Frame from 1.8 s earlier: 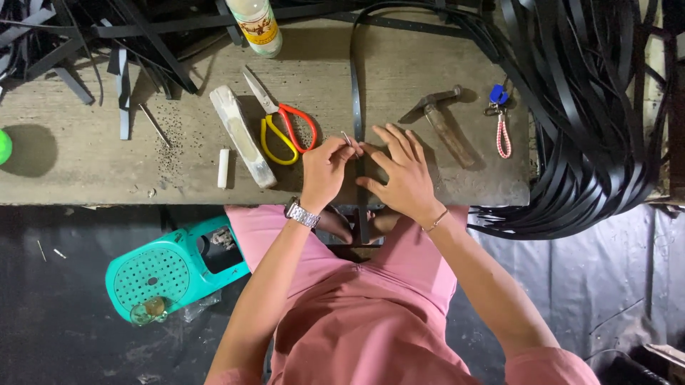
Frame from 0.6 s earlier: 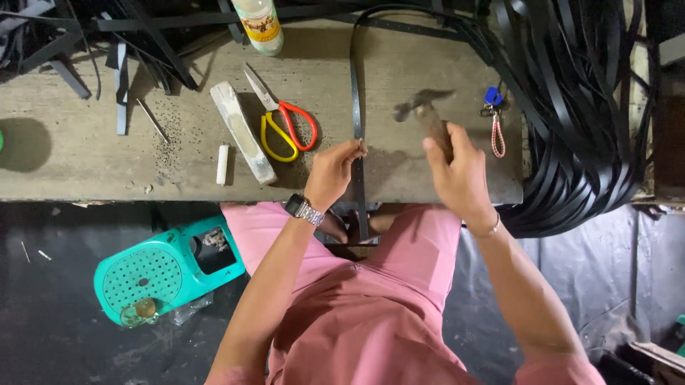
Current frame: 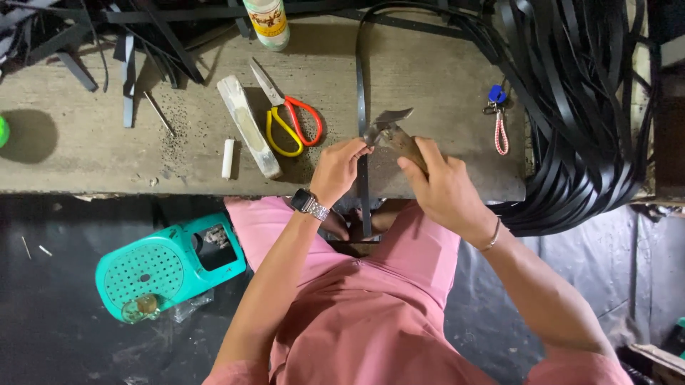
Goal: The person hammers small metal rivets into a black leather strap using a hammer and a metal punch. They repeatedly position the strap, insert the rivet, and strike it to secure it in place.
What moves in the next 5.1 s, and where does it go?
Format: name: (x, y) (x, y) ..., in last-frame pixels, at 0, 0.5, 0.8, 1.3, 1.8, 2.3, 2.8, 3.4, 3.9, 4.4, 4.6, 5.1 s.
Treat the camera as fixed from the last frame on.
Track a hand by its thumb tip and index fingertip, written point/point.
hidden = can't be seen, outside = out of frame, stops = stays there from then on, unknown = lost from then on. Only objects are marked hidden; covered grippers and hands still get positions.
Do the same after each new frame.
wooden-handled hammer: (405, 145) (435, 114) (439, 117) (439, 117) (437, 117) (397, 139) (420, 127) (442, 114) (442, 114) (439, 113) (440, 109) (425, 125)
small metal punch: (367, 147) (365, 137) (351, 138) (352, 135) (359, 138) (363, 142) (362, 141) (360, 138) (349, 133) (356, 138) stops
left hand: (360, 148)/(370, 154) (363, 145)/(370, 149) (352, 138)/(360, 145) (352, 136)/(359, 139) (358, 141)/(365, 147) (357, 147)/(365, 148) (357, 146)/(365, 145) (356, 138)/(360, 142) (349, 134)/(356, 139) (351, 138)/(359, 142) stops
right hand: (399, 163)/(411, 148) (413, 134)/(417, 113) (359, 166)/(364, 133) (357, 174)/(365, 139) (425, 135)/(449, 111) (393, 157)/(407, 151) (417, 140)/(429, 128) (360, 164)/(366, 140) (359, 173)/(366, 146) (425, 131)/(451, 107) (435, 118)/(452, 109) (419, 149)/(430, 128)

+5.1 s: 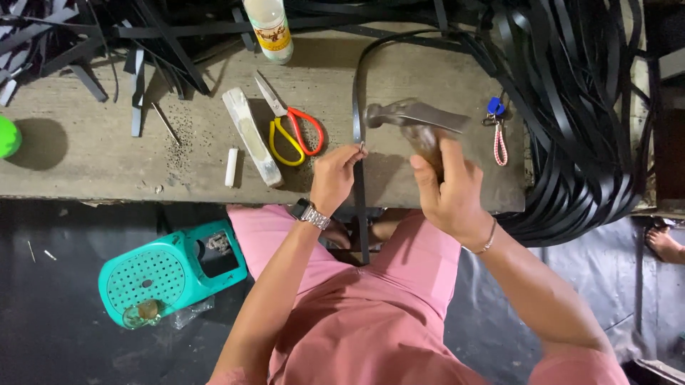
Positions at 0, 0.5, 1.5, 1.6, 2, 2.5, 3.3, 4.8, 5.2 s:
wooden-handled hammer: (425, 139) (435, 123) (432, 131) (432, 131) (432, 131) (432, 131) (432, 127) (429, 124) (435, 126)
small metal punch: (362, 148) (362, 147) (354, 147) (354, 148) (357, 148) (358, 148) (364, 153) (363, 151) (342, 146)
left hand: (356, 155)/(365, 155) (358, 154)/(365, 156) (355, 149)/(361, 152) (356, 149)/(361, 151) (355, 151)/(364, 152) (353, 152)/(364, 157) (356, 157)/(367, 160) (364, 159)/(362, 160) (343, 143)/(348, 151)
right hand: (419, 162)/(431, 142) (435, 139)/(443, 117) (358, 187)/(366, 155) (358, 187)/(365, 156) (358, 186)/(365, 154) (360, 187)/(365, 157) (434, 146)/(449, 134) (406, 151)/(415, 131) (358, 174)/(362, 153)

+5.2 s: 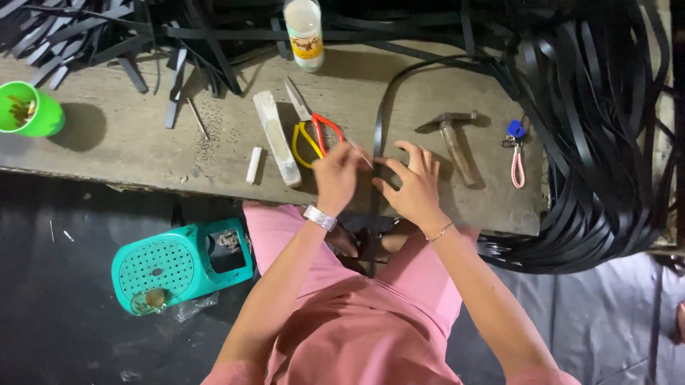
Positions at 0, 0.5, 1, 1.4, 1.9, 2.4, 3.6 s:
wooden-handled hammer: (454, 143) (454, 143) (454, 143) (454, 143) (454, 143) (433, 144) (456, 144)
small metal punch: (360, 153) (367, 154) (369, 151) (369, 152) (376, 156) stops
left hand: (361, 149)/(365, 158) (370, 155)/(375, 160) (369, 155)/(376, 159) (370, 158)/(377, 159) (373, 161)/(378, 165) stops
right hand: (373, 181)/(378, 161) (372, 190)/(382, 163) (372, 191)/(382, 163) (373, 192)/(382, 162) (402, 170)/(409, 149) (430, 164)/(443, 165) (373, 185)/(387, 171)

